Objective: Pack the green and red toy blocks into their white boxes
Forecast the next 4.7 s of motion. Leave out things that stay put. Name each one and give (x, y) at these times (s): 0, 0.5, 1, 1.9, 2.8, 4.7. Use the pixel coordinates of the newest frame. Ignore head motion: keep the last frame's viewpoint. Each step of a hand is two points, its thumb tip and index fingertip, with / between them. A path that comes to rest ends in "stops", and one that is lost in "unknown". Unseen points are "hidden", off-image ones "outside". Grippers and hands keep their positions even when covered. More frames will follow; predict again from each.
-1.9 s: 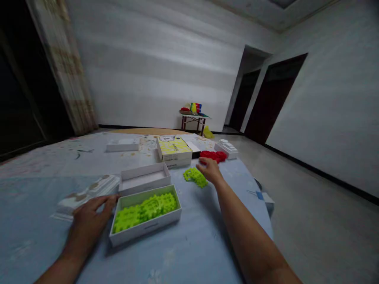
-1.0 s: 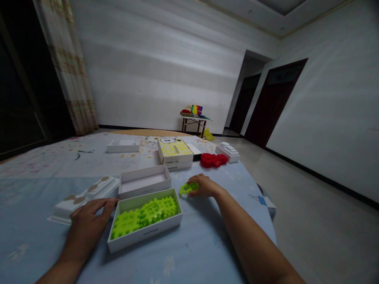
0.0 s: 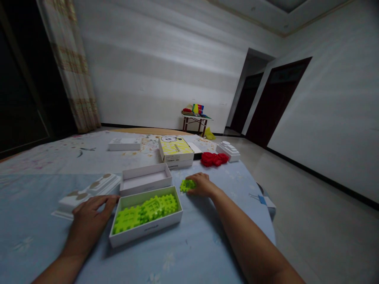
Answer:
bunch of green toy blocks: (188, 185) (194, 186) (194, 188) (167, 198) stops
left hand: (116, 199)/(118, 200) (116, 199)/(118, 200) (116, 199)/(119, 200) (117, 199)/(120, 201) (139, 218)/(144, 220) (98, 202)/(112, 200)
right hand: (187, 195)/(185, 180) (198, 191)/(192, 176) (199, 196)/(191, 182) (160, 213)/(172, 191) (164, 209)/(174, 188) (193, 192)/(195, 178)

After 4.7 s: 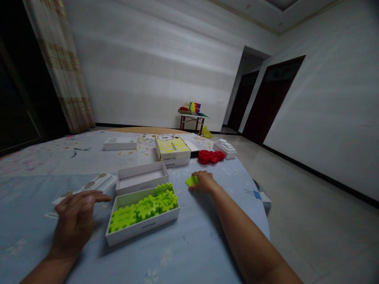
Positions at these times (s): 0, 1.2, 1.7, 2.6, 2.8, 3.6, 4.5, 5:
few green toy blocks: (192, 181) (179, 178) (166, 195) (152, 201) (151, 202) (146, 206) stops
left hand: (94, 202)/(108, 200) (97, 201)/(111, 201) (97, 200)/(112, 202) (99, 199)/(114, 202) (99, 199)/(114, 202) (110, 202)/(123, 203) (120, 206)/(134, 204) (123, 206)/(138, 203)
right hand: (190, 189)/(192, 175) (179, 188)/(175, 169) (165, 205)/(166, 187) (160, 204)/(159, 194) (155, 210)/(155, 192) (152, 212)/(146, 208) (162, 184)/(156, 183) (199, 191)/(197, 178)

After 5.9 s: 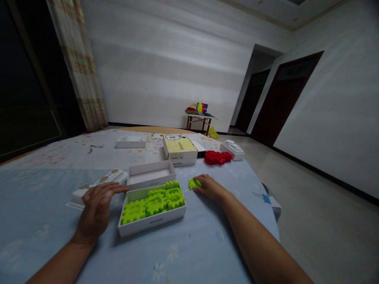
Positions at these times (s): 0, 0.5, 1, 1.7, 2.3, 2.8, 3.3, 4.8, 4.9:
green toy block: (194, 184) (194, 176) (142, 186) (135, 194) (136, 198) hidden hidden hidden hidden
left hand: (110, 193)/(127, 191) (110, 193)/(128, 193) (104, 194)/(122, 193) (105, 195)/(121, 193) (103, 194)/(121, 193) (135, 198)/(135, 195) (137, 199)/(136, 192) (124, 190)/(130, 191) (124, 191)/(130, 191)
right hand: (196, 189)/(193, 179) (196, 175)/(197, 175) (145, 182)/(146, 179) (138, 191)/(138, 190) (152, 182)/(150, 177) (176, 183)/(173, 182) (174, 184)/(172, 179) (145, 193)/(145, 191) (144, 193)/(143, 191)

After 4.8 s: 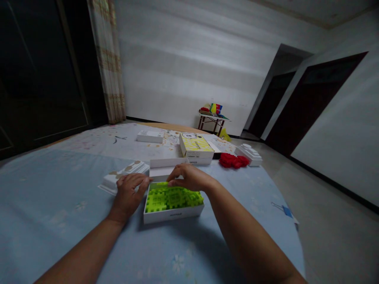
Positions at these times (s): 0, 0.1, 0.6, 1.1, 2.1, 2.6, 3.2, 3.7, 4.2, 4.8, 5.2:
white molded tray insert: (125, 177) (125, 177) (125, 177) (125, 177) (125, 177) (125, 177) (125, 177) (125, 177) (125, 176) (121, 162) (167, 175)
green toy block: hidden hidden (188, 183) (186, 174) (185, 185) hidden hidden hidden hidden hidden hidden
left hand: (149, 180)/(152, 181) (149, 180)/(152, 181) (157, 187)/(157, 185) (157, 188)/(156, 187) (157, 187)/(156, 187) (156, 186)/(155, 187) (155, 185)/(155, 185) (135, 175)/(140, 173) (127, 179)/(106, 173) (126, 171)/(105, 168) (157, 187)/(150, 169)
right hand: (168, 186)/(167, 184) (166, 186)/(165, 183) (188, 181)/(186, 178) (189, 174)/(188, 172) (180, 181)/(179, 177) (196, 203)/(193, 197) (181, 190)/(177, 180) (190, 178)/(187, 175) (202, 180)/(198, 179) (201, 183)/(197, 181) (202, 179)/(198, 177)

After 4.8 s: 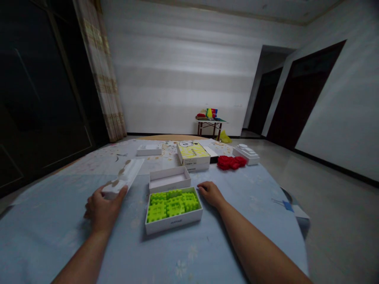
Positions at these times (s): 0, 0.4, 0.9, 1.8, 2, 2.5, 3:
white molded tray insert: (123, 178) (166, 185) (173, 198) stops
left hand: (127, 186)/(109, 186) (156, 198)/(149, 181) (158, 210)/(157, 188) (159, 214)/(159, 189) (160, 214)/(160, 188) stops
right hand: (200, 188)/(196, 187) (200, 184)/(196, 183) (195, 190)/(192, 184) (190, 204)/(189, 189) (191, 203)/(189, 188) (191, 203)/(191, 186) (195, 220)/(192, 181)

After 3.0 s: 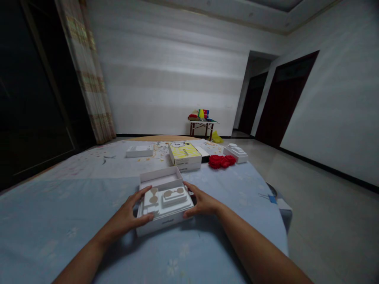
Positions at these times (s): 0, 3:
white box with green blocks: (165, 212) (201, 186)
white molded tray insert: (165, 200) (202, 177)
left hand: (152, 214)/(151, 187) (207, 198)/(208, 192)
right hand: (186, 220)/(183, 181) (218, 196)/(219, 170)

